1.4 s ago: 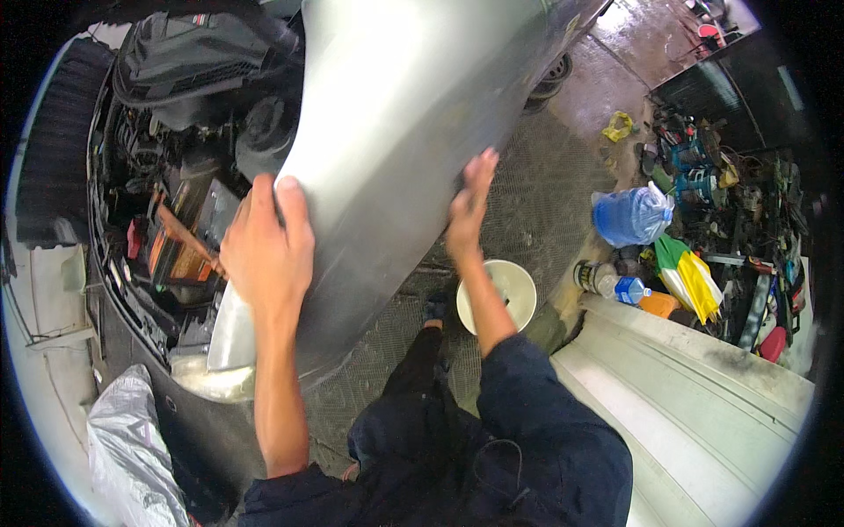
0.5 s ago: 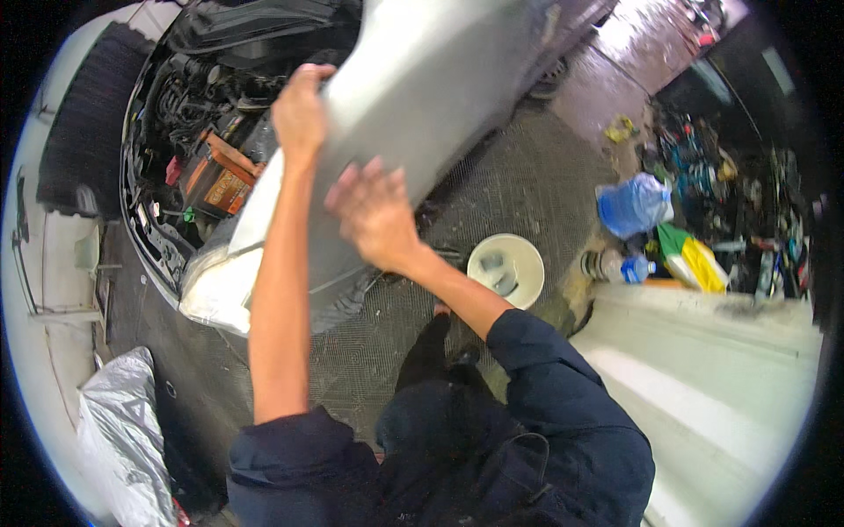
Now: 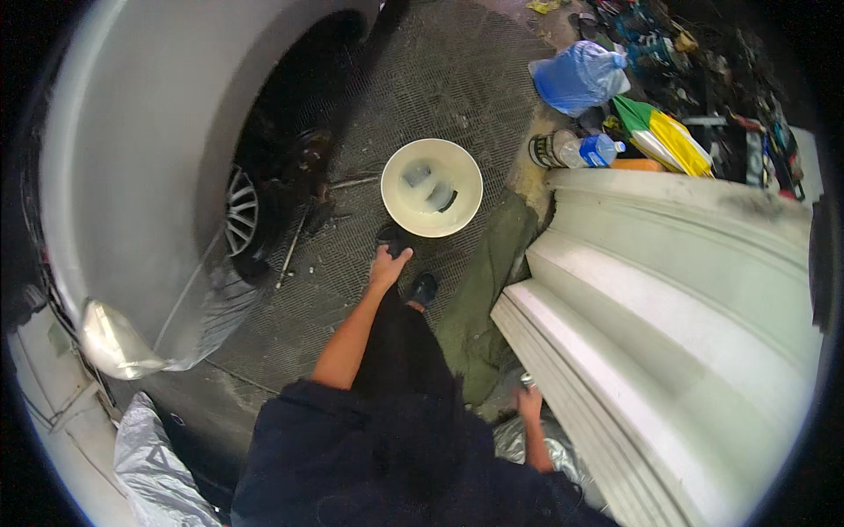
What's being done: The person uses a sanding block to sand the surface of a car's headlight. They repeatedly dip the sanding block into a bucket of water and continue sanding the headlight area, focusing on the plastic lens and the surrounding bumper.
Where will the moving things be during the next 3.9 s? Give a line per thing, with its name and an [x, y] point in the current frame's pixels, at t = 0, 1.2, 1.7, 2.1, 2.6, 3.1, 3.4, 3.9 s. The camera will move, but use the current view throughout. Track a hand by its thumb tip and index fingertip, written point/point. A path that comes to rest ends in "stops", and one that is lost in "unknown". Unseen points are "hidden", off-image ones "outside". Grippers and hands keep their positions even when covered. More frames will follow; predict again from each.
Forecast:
white plastic bucket: [431, 188] [328, 302] [292, 333] [278, 350] stops
dark gray sanding block: [526, 382] [450, 357] [326, 356] [304, 365] [301, 331] [306, 309] [314, 320] [328, 306]
left hand: [411, 250]/[380, 245] [330, 345]/[323, 336] [320, 349]/[325, 344] [297, 374]/[303, 367] [301, 336]/[296, 332] [303, 311]/[303, 312] [311, 318]/[308, 314] [324, 307]/[324, 303]
right hand: [519, 388]/[520, 386] [449, 348]/[450, 342] [328, 355]/[327, 347] [313, 357]/[312, 350] [319, 322]/[320, 313] [439, 264]/[448, 263] [452, 283]/[459, 280] [451, 281]/[460, 283]

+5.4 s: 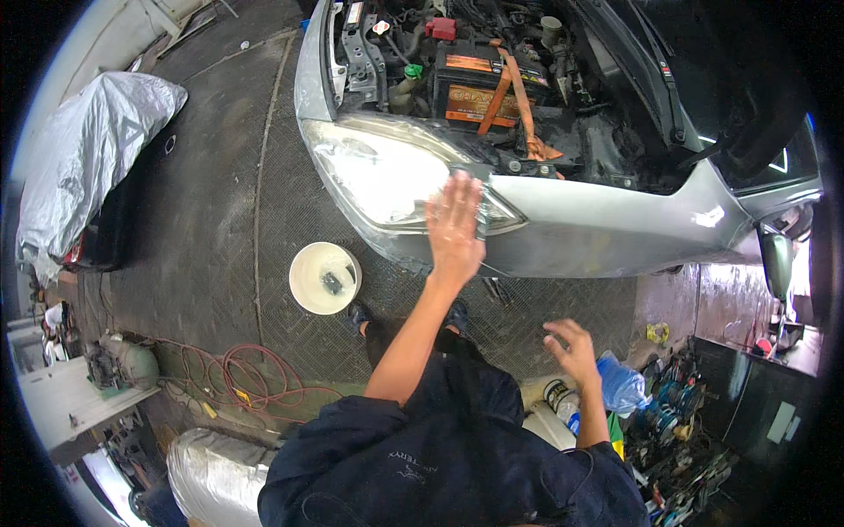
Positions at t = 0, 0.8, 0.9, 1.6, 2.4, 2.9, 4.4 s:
dark gray sanding block: [462, 180] [435, 174] [402, 166] [438, 177] [417, 172] [447, 190] [391, 161]
left hand: [472, 217]/[470, 178] [446, 193]/[435, 168] [405, 165]/[399, 147] [451, 196]/[437, 165] [428, 172]/[419, 145] [454, 189]/[428, 168] [411, 164]/[381, 142]
right hand: [549, 339]/[548, 327] [609, 177]/[618, 147] [609, 176]/[617, 149] [612, 172]/[612, 165] [621, 167]/[620, 163] stops

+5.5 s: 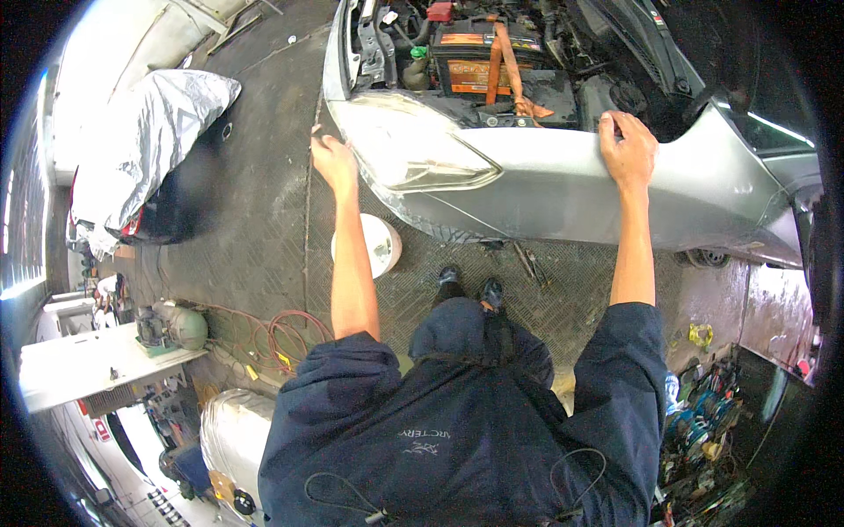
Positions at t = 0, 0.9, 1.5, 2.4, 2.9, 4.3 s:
dark gray sanding block: [322, 133] [346, 137] [368, 130] [425, 145] [403, 154] [450, 167]
left hand: [327, 136]/[325, 126] [361, 135]/[355, 127] [369, 133]/[366, 120] [434, 148]/[425, 128] [411, 144]/[397, 127] [461, 175]/[444, 158]
right hand: [607, 113]/[609, 114] [618, 126]/[617, 125] [625, 128]/[625, 127] [597, 122]/[599, 126] [581, 118]/[586, 126] [577, 116]/[581, 124]

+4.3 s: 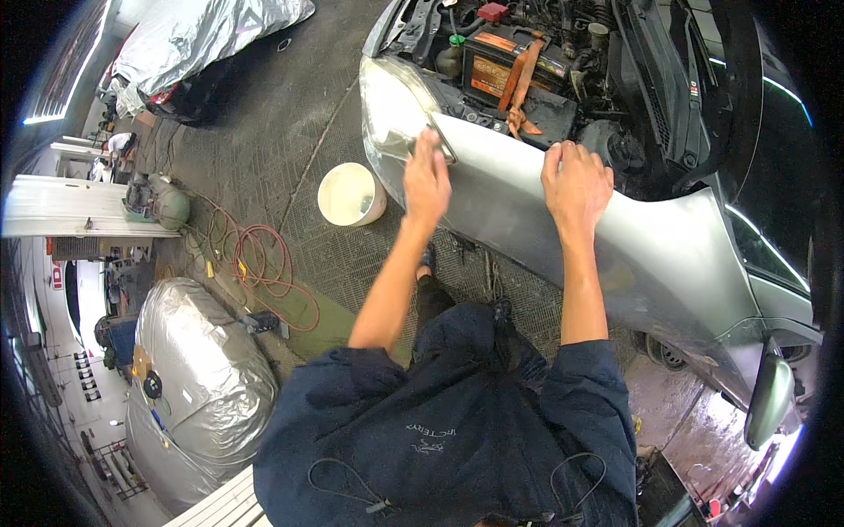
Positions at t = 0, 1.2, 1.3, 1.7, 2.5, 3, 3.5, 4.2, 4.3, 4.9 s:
dark gray sanding block: [430, 144] [408, 127] [408, 129] [406, 129] [397, 125] [414, 139] [388, 166] [398, 124] [417, 134] [415, 118]
left hand: [436, 154]/[430, 134] [428, 135]/[426, 115] [426, 137]/[425, 117] [420, 137]/[421, 118] [406, 133]/[411, 117] [403, 160]/[402, 147] [388, 181]/[384, 174] [408, 136]/[404, 109] [430, 155]/[431, 124] [425, 135]/[427, 107]
right hand: [561, 143]/[567, 155] [564, 144]/[568, 156] [563, 145]/[568, 156] [564, 144]/[569, 156] [573, 149]/[579, 164] [588, 155]/[594, 167] [591, 160]/[599, 166] stops

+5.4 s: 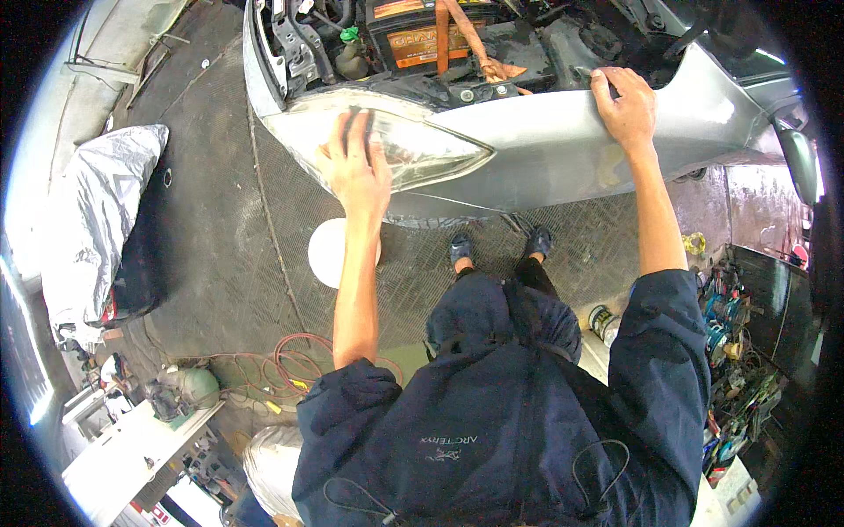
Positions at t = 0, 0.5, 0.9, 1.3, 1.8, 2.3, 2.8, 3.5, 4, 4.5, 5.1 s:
dark gray sanding block: [355, 132] [381, 137] [351, 132] [386, 143] [368, 147] [362, 149] [332, 171] [375, 154] [348, 145] [355, 137] [378, 141]
left hand: [374, 140]/[362, 114] [393, 153]/[393, 125] [363, 137]/[361, 114] [396, 159]/[403, 131] [386, 152]/[385, 125] [382, 162]/[367, 128] [332, 158]/[335, 142] [386, 170]/[378, 131] [358, 155]/[362, 120] [360, 147]/[372, 120] [379, 155]/[390, 130]

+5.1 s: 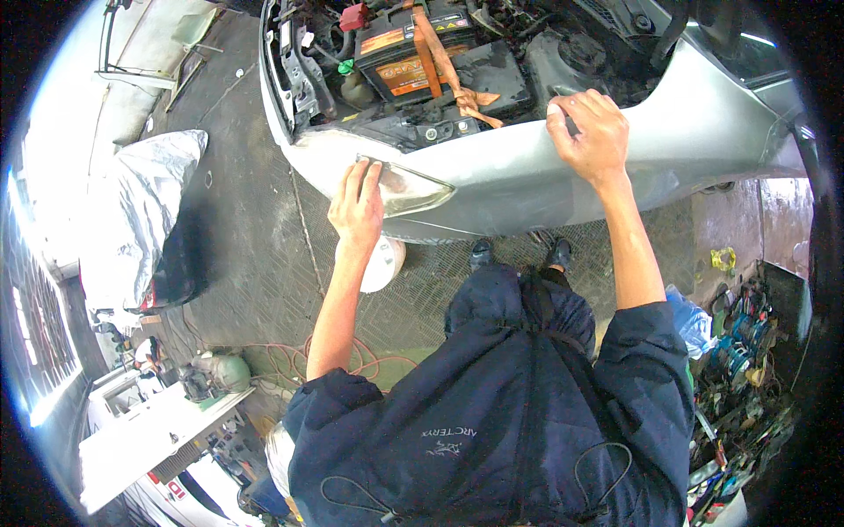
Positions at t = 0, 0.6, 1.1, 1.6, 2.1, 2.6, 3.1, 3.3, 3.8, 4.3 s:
dark gray sanding block: [367, 173] [361, 173] [363, 173] [369, 174] [358, 171] [343, 163] [340, 158] [340, 159] [318, 169] [356, 180]
left hand: [369, 184]/[376, 163] [367, 181]/[377, 163] [366, 180]/[376, 162] [370, 184]/[386, 163] [368, 179]/[381, 165] [353, 173]/[364, 154] [350, 169]/[359, 151] [355, 171]/[364, 154] [332, 171]/[337, 159] [366, 182]/[367, 164]
right hand: [553, 108]/[557, 107] [554, 104]/[559, 104] [559, 102]/[563, 103] [560, 100]/[565, 102] [557, 102]/[562, 105] [563, 96]/[567, 97] stops

